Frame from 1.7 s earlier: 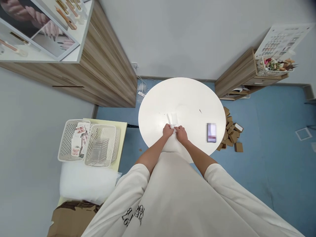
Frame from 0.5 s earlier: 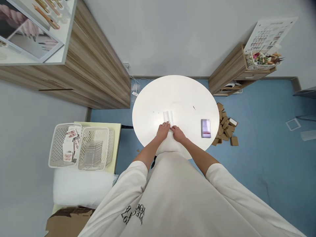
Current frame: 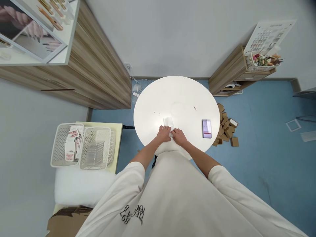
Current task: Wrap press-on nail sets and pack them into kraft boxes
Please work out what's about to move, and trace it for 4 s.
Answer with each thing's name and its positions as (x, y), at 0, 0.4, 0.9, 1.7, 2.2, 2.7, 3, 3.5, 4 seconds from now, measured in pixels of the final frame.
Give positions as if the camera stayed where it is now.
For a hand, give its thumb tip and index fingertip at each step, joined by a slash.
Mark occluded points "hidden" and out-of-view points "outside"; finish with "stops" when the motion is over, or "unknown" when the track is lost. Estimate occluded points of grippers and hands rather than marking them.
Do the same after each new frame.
bubble-wrapped press-on nail set: (168, 125) (168, 124) (167, 125) (158, 125) (146, 125) stops
left hand: (168, 137)/(171, 131) (168, 132)/(169, 130) (167, 137)/(170, 129) (154, 138)/(158, 129) (142, 138)/(146, 129) (143, 138)/(146, 130) (144, 142)/(147, 133) (156, 161)/(155, 152) (149, 185)/(146, 175)
right hand: (175, 137)/(171, 134) (171, 132)/(169, 130) (170, 123)/(169, 122) (163, 132)/(159, 126) (151, 133)/(147, 126) (156, 136)/(155, 129) (159, 139)/(157, 133) (164, 155)/(162, 150) (157, 174)/(153, 169)

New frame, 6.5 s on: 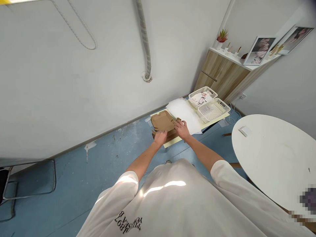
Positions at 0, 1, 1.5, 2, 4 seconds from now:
brown kraft mailer box: (164, 122) (199, 113) (251, 134) (266, 154) (256, 151)
left hand: (164, 135)/(166, 134) (202, 124)/(203, 117) (263, 145)/(263, 140) (275, 160)/(279, 160) (266, 156)/(273, 153)
right hand: (176, 129)/(172, 128) (213, 125)/(210, 118) (278, 152)/(272, 144) (293, 174)/(286, 167) (286, 156)/(283, 155)

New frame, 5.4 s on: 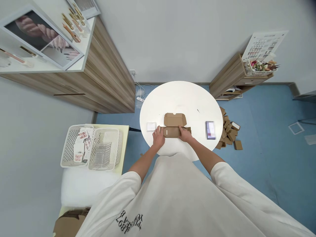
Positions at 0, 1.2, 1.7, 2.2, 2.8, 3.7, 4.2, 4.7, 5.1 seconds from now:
left hand: (162, 137)/(164, 128) (169, 139)/(170, 131) (168, 139)/(171, 134) (168, 138)/(169, 136) (168, 138)/(171, 129) stops
right hand: (179, 137)/(179, 125) (179, 138)/(180, 126) (179, 138)/(180, 125) (179, 138)/(180, 125) (180, 138)/(180, 126) (188, 138)/(185, 131) (186, 133)/(184, 129) (183, 132)/(183, 131) (183, 133)/(183, 131)

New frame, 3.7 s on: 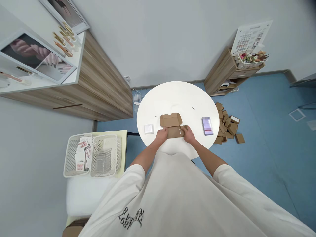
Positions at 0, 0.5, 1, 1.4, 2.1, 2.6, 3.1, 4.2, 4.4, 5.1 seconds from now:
bubble-wrapped press-on nail set: (149, 129) (149, 129) (149, 129) (149, 129) (149, 129) (149, 129) (148, 129) (164, 127) (170, 131) (172, 131)
left hand: (166, 139)/(168, 128) (165, 139)/(168, 128) (165, 139)/(168, 128) (165, 139)/(168, 128) (166, 139)/(168, 128) (166, 138)/(168, 129) (147, 131)/(144, 129) (160, 129)/(161, 127) (166, 132)/(167, 129) (172, 138)/(175, 134)
right hand: (185, 136)/(182, 130) (183, 131)/(181, 128) (179, 131)/(179, 129) (180, 131)/(180, 129) (179, 134)/(178, 130) stops

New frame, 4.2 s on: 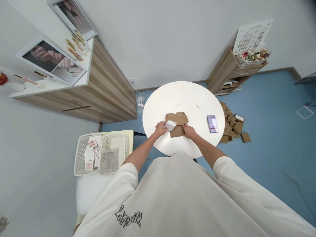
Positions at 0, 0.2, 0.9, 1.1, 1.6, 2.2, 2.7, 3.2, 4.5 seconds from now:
bubble-wrapped press-on nail set: (170, 125) (176, 128) (178, 129) (177, 130) (177, 130) (177, 130) (177, 130) (176, 127) hidden
left hand: (167, 128)/(167, 125) (172, 130)/(173, 127) (178, 136)/(181, 132) (178, 139)/(182, 132) (171, 131)/(172, 127) (171, 123)/(167, 119) (164, 117)/(169, 120) (164, 117)/(169, 120) (170, 135)/(169, 125)
right hand: (184, 134)/(182, 126) (184, 134)/(182, 126) (185, 134)/(183, 126) (185, 134)/(182, 126) (186, 127)/(187, 120) (185, 120)/(186, 118) (193, 115)/(185, 118) (191, 115)/(184, 119) (186, 133)/(184, 126)

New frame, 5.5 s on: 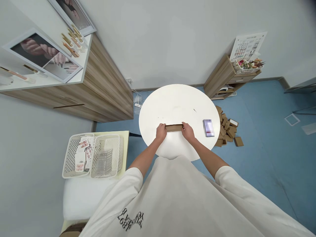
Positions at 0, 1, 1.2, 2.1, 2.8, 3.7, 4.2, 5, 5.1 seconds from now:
brown kraft mailer box: (174, 128) (173, 128) (173, 128) (173, 128) (172, 134) (175, 133) (205, 134) (248, 133) (250, 135)
left hand: (165, 129)/(167, 125) (165, 129)/(167, 126) (166, 129)/(167, 126) (165, 133)/(162, 123) (167, 140)/(163, 133) (171, 138)/(167, 129) (202, 140)/(199, 131) unknown
right hand: (183, 128)/(181, 123) (183, 129)/(181, 123) (183, 128)/(181, 124) (179, 130)/(183, 122) (180, 137)/(182, 132) (183, 137)/(182, 131) (213, 140)/(213, 134) (261, 141)/(260, 137) (260, 142)/(258, 137)

